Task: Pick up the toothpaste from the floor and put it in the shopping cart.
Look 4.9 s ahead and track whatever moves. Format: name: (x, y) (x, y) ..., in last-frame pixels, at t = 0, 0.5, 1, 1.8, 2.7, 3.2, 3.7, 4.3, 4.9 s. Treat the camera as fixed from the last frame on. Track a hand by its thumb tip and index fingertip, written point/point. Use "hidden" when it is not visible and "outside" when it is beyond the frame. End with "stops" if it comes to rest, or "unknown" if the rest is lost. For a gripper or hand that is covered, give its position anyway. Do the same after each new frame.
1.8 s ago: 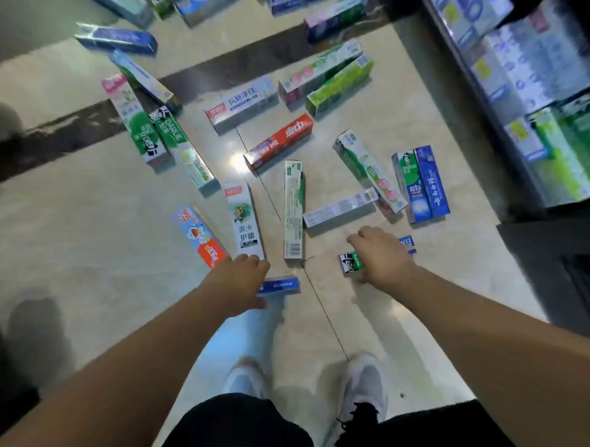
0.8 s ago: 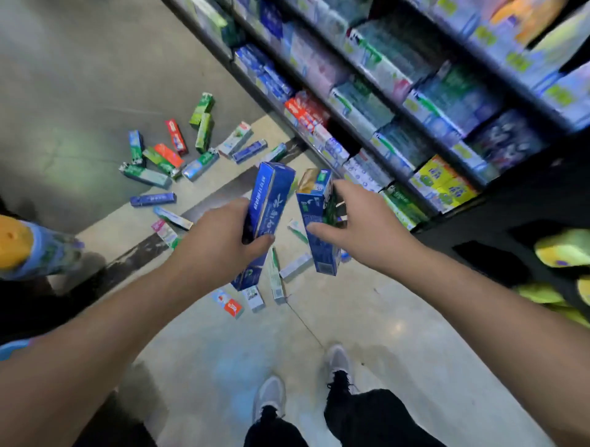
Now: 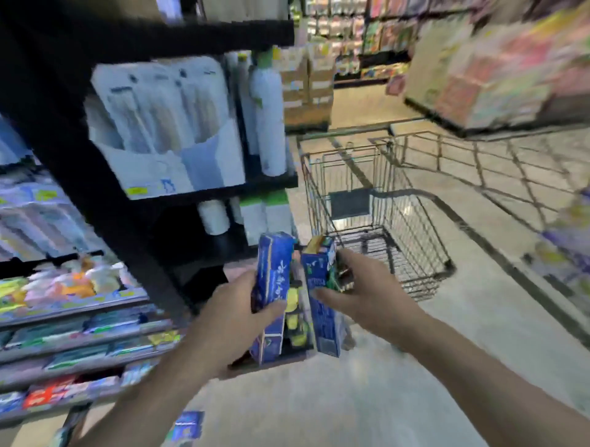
dark blue toothpaste box: (273, 297) (402, 226) (386, 227) (361, 295) stops
green and blue Darlie toothpaste box: (323, 295) (449, 241) (409, 231) (371, 297) (366, 292) stops
left hand: (285, 301)/(271, 290) (422, 219)/(414, 214) (395, 219)/(392, 216) (366, 286)/(361, 287) (347, 218)/(336, 226) outside outside outside outside
right hand: (308, 291)/(317, 271) (449, 220)/(461, 207) (408, 211)/(412, 206) (371, 277)/(379, 276) (357, 202)/(353, 211) unknown

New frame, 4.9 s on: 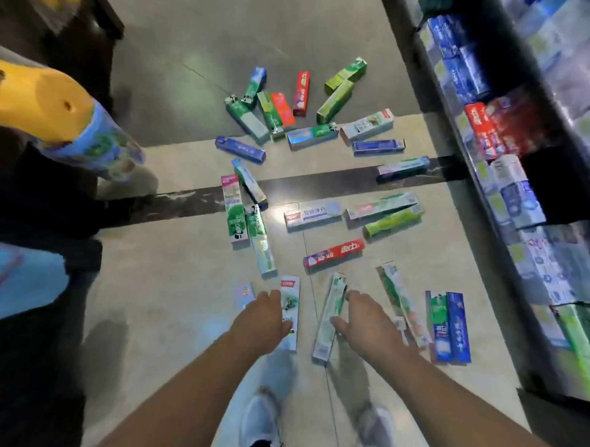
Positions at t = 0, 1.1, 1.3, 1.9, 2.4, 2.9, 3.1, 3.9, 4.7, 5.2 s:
white Colgate herbal toothpaste box: (289, 312) (475, 234) hidden hidden hidden hidden hidden hidden hidden hidden
green and pink Darlie toothpaste box: (329, 317) outside hidden hidden hidden hidden hidden hidden hidden hidden

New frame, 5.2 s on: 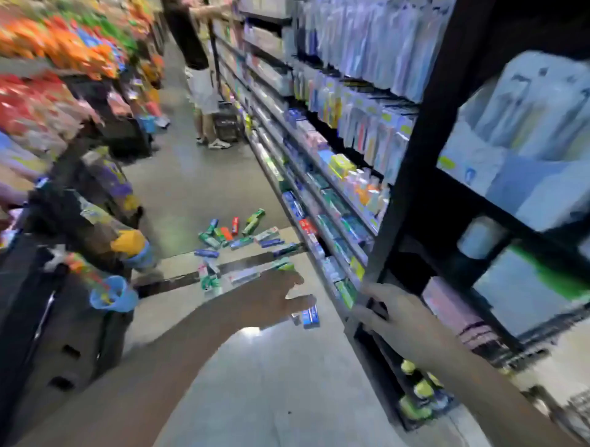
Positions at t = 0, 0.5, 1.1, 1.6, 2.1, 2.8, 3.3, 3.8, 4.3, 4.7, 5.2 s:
light blue and orange toothpaste box: (217, 327) (217, 327) (217, 327) (217, 327) (215, 325) (222, 221) (271, 187) (439, 409) outside outside outside
silver and red Colgate toothpaste box: (272, 320) (272, 320) (272, 320) (272, 320) (274, 318) (246, 233) (295, 217) outside outside outside outside
left hand: (321, 297)/(305, 285) (178, 258)/(171, 256) (190, 234)/(182, 236) (210, 276)/(205, 275) (222, 318)/(213, 307) (226, 220)/(226, 205) (276, 192)/(293, 171) (451, 428)/(524, 408) outside outside outside

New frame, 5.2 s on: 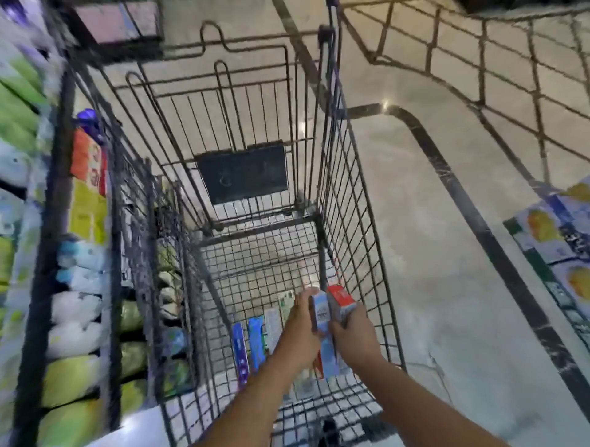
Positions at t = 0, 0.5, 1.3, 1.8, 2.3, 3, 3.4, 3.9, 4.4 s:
light blue and orange toothpaste box: (324, 335) (316, 355) outside hidden hidden hidden hidden hidden hidden
silver and red Colgate toothpaste box: (342, 324) (325, 345) hidden hidden hidden hidden hidden hidden hidden
left hand: (325, 331)/(322, 292) (301, 343)/(302, 310) unknown
right hand: (330, 314)/(337, 323) (319, 341)/(326, 338) unknown

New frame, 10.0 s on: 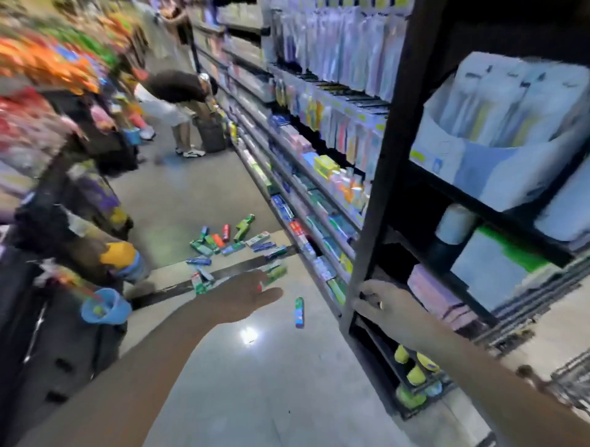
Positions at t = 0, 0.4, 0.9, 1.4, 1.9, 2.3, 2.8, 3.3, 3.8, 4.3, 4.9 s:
green and pale blue Darlie toothpaste box: hidden (212, 294) (212, 294) (212, 294) (212, 294) (212, 294) (214, 293) (202, 264) (201, 158) (265, 152) (401, 324)
red Zhonghua toothpaste box: (249, 293) (249, 293) (249, 293) (249, 293) (249, 293) (249, 293) (249, 294) (236, 261) (226, 167) (284, 169) (412, 400)
left hand: (290, 288)/(271, 285) (180, 280)/(168, 280) (183, 214)/(171, 219) (171, 195)/(162, 201) (191, 225)/(185, 230) (211, 279)/(204, 282) (218, 295)/(206, 287) (207, 265)/(200, 267) (203, 162)/(198, 158) (265, 158)/(264, 151) (390, 337)/(410, 319)

